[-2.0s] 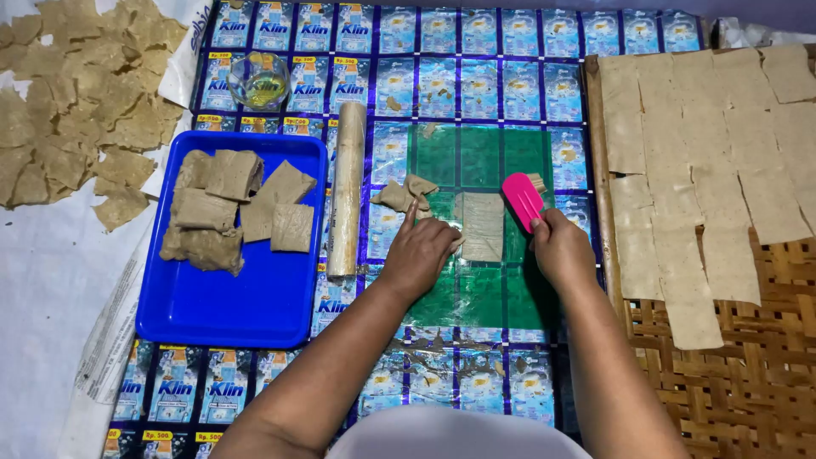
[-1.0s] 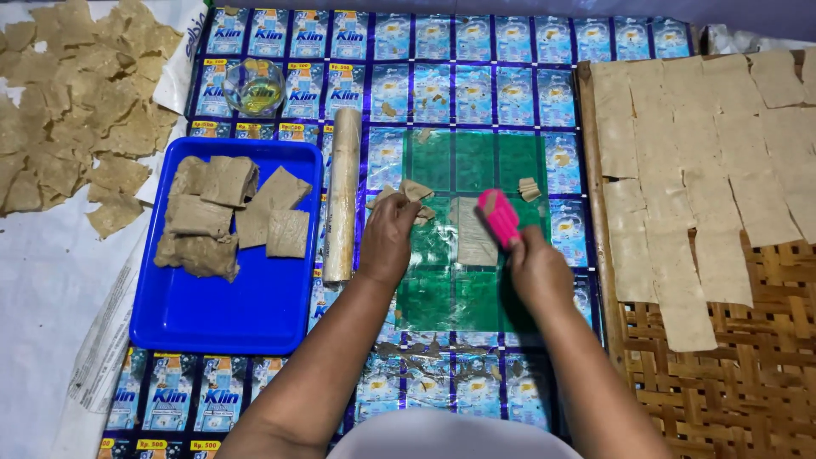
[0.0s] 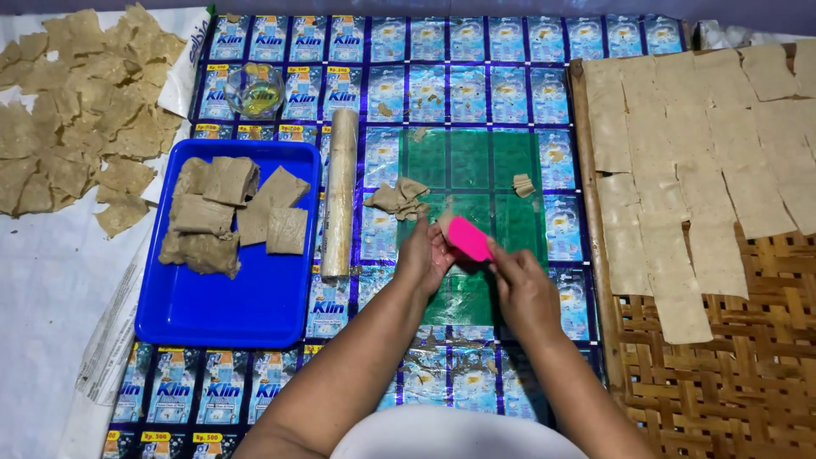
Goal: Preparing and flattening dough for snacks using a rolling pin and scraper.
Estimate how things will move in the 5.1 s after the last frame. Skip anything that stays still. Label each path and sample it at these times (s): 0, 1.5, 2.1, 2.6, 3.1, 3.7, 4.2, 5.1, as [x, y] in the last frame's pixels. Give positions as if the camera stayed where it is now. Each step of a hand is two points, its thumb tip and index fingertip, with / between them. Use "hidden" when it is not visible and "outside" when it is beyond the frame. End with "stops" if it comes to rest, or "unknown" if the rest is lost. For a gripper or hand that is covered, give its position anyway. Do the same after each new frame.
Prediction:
pink plastic scraper: [479, 246] [555, 269] [555, 269] [555, 269] [555, 269] [555, 269] [522, 264] [419, 246]
thin flat dough rectangle: [447, 227] [703, 343] [785, 274] [780, 274] [777, 271] [784, 279] [784, 279] hidden
clump of dough scraps: [396, 199] [396, 199] [396, 199] [396, 199] [396, 199] [396, 199] [396, 199] [461, 190]
left hand: [419, 215]/[449, 218] [551, 312]/[536, 276] [535, 324]/[526, 286] [534, 322]/[525, 284] [534, 321]/[525, 285] [522, 305]/[522, 274] [433, 319]/[430, 288] [356, 361]/[356, 337]
right hand: [495, 270]/[489, 246] [763, 325]/[712, 319] outside outside/[810, 269] outside [716, 294]/[714, 288] [535, 294]/[531, 266] [413, 267]/[416, 284]

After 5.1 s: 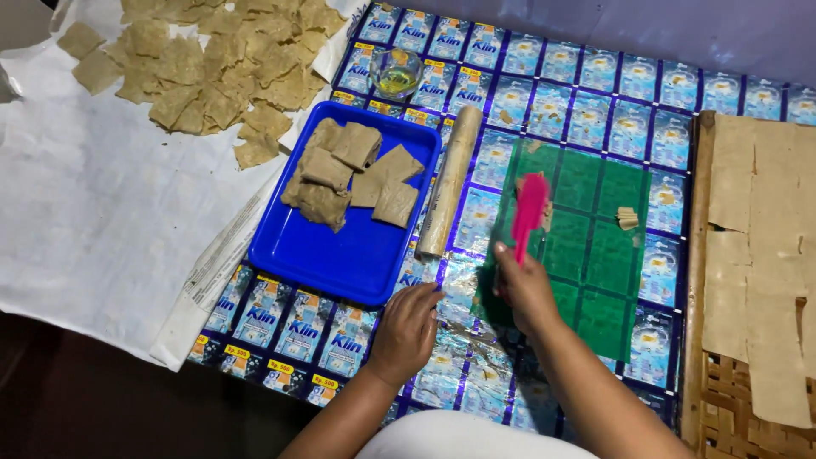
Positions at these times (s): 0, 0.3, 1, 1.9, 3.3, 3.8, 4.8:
pink plastic scraper: [527, 223] [399, 185] [390, 170] [615, 172] [545, 279] [509, 335] [509, 335]
wooden rolling pin: [450, 181] [450, 181] [450, 181] [450, 181] [450, 181] [519, 203] [577, 193]
thick dough square: [395, 203] [395, 203] [384, 205] [575, 184] stops
clump of dough scraps: [538, 204] [561, 206] stops
left hand: [435, 315]/[442, 292] [437, 330]/[438, 305] [434, 328]/[433, 304] [478, 248]/[490, 227] [495, 211]/[486, 169] [479, 243]/[489, 197] [546, 164]/[542, 147]
right hand: [503, 248]/[500, 266] [424, 216]/[415, 202] [391, 210]/[400, 196] [578, 188]/[590, 193] [555, 300]/[562, 274] [607, 236]/[611, 212] [623, 183]/[626, 170]

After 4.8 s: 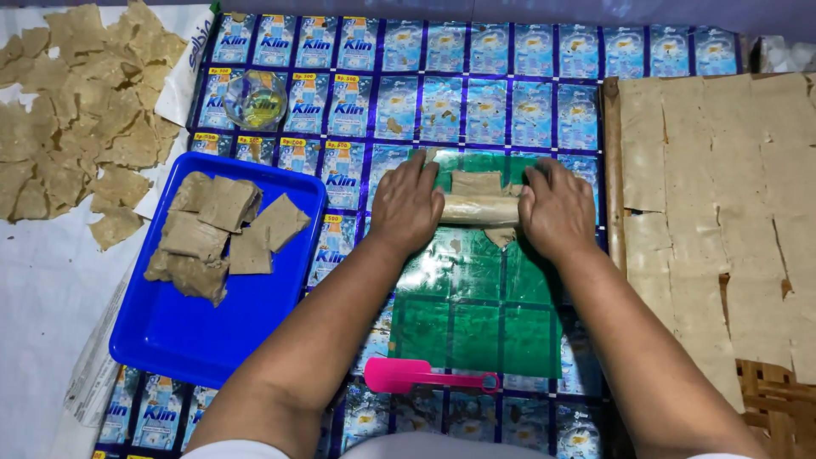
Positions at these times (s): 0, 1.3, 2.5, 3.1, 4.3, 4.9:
wooden rolling pin: [479, 210] [482, 203] [483, 263] [481, 231] [477, 248] [473, 258]
left hand: [438, 189]/[435, 167] [435, 172]/[433, 138] [454, 269]/[442, 234] [436, 194]/[424, 166] [444, 218]/[432, 190] [440, 246]/[429, 215]
right hand: [525, 191]/[529, 173] [517, 169]/[537, 136] [522, 263]/[543, 234] [519, 186]/[533, 165] [516, 219]/[526, 191] [508, 247]/[535, 211]

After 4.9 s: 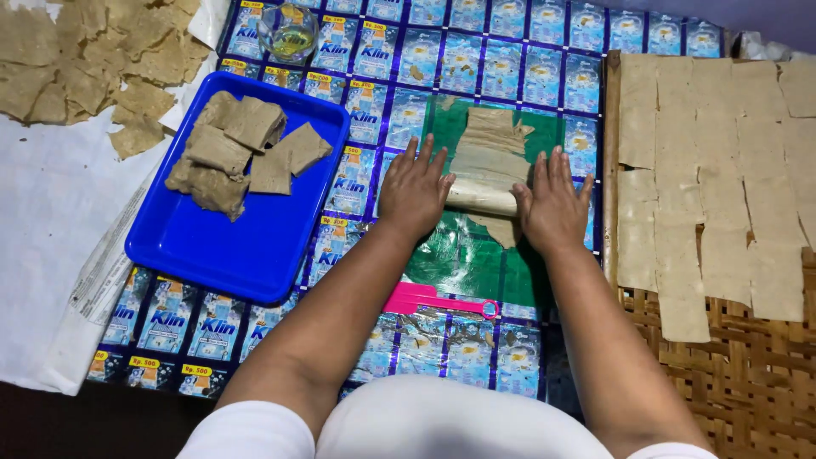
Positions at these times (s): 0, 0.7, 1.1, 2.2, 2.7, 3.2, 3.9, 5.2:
wooden rolling pin: [481, 198] [479, 194] [472, 184] [468, 201] [475, 196] [466, 225] [478, 155] [477, 205]
left hand: [454, 177]/[444, 151] [438, 217]/[430, 184] [432, 210]/[422, 178] [431, 212]/[430, 180] [441, 175]/[433, 153] [433, 244]/[429, 205] [454, 83]/[430, 50] [449, 200]/[433, 166]
right hand: [516, 186]/[542, 156] [514, 242]/[520, 233] [499, 256]/[499, 251] [539, 184]/[548, 176] [537, 177]/[551, 154] [518, 247]/[550, 215] [529, 92]/[562, 65] [512, 212]/[540, 179]

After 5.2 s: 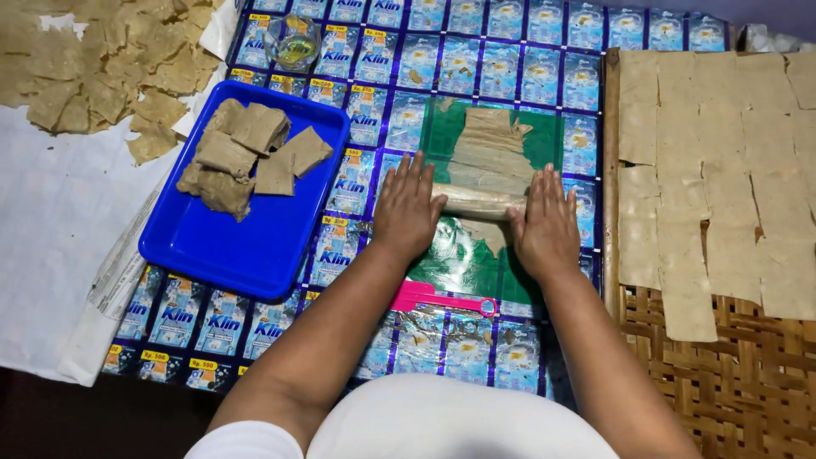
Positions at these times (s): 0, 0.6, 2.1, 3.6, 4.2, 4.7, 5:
pink plastic scraper: [435, 300] [435, 300] [435, 300] [570, 176] [501, 164] [550, 204] [573, 250]
wooden rolling pin: [474, 203] [477, 191] [487, 160] [400, 145] stops
left hand: [446, 198]/[430, 165] [450, 180]/[437, 141] [467, 148]/[453, 109] [391, 205]/[376, 176] stops
right hand: [510, 209]/[538, 176] [512, 195]/[545, 157] [433, 254]/[445, 247] [568, 184]/[569, 183] [501, 177]/[501, 172] [546, 210]/[549, 204] [572, 254]/[571, 254]

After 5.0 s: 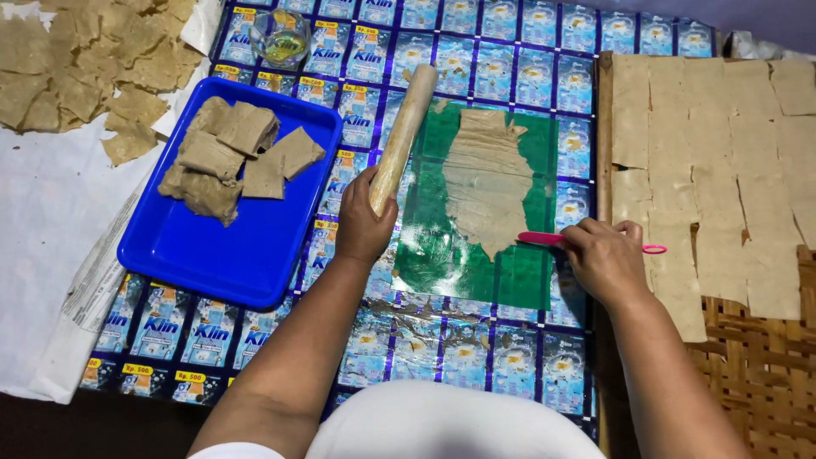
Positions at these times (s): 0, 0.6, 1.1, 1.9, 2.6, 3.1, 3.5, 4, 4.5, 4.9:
pink plastic scraper: [570, 242] [523, 235] [536, 227] [506, 276] [511, 217] [505, 228] [467, 261] [468, 226] [512, 185] [544, 283]
right hand: [568, 247]/[567, 247] [523, 241]/[523, 242] [530, 239]/[545, 246] [501, 279]/[510, 283] [508, 217]/[518, 220] [502, 229]/[512, 233] [465, 264]/[473, 263] [466, 225]/[476, 226] [509, 199]/[519, 196] [553, 304]/[537, 276]

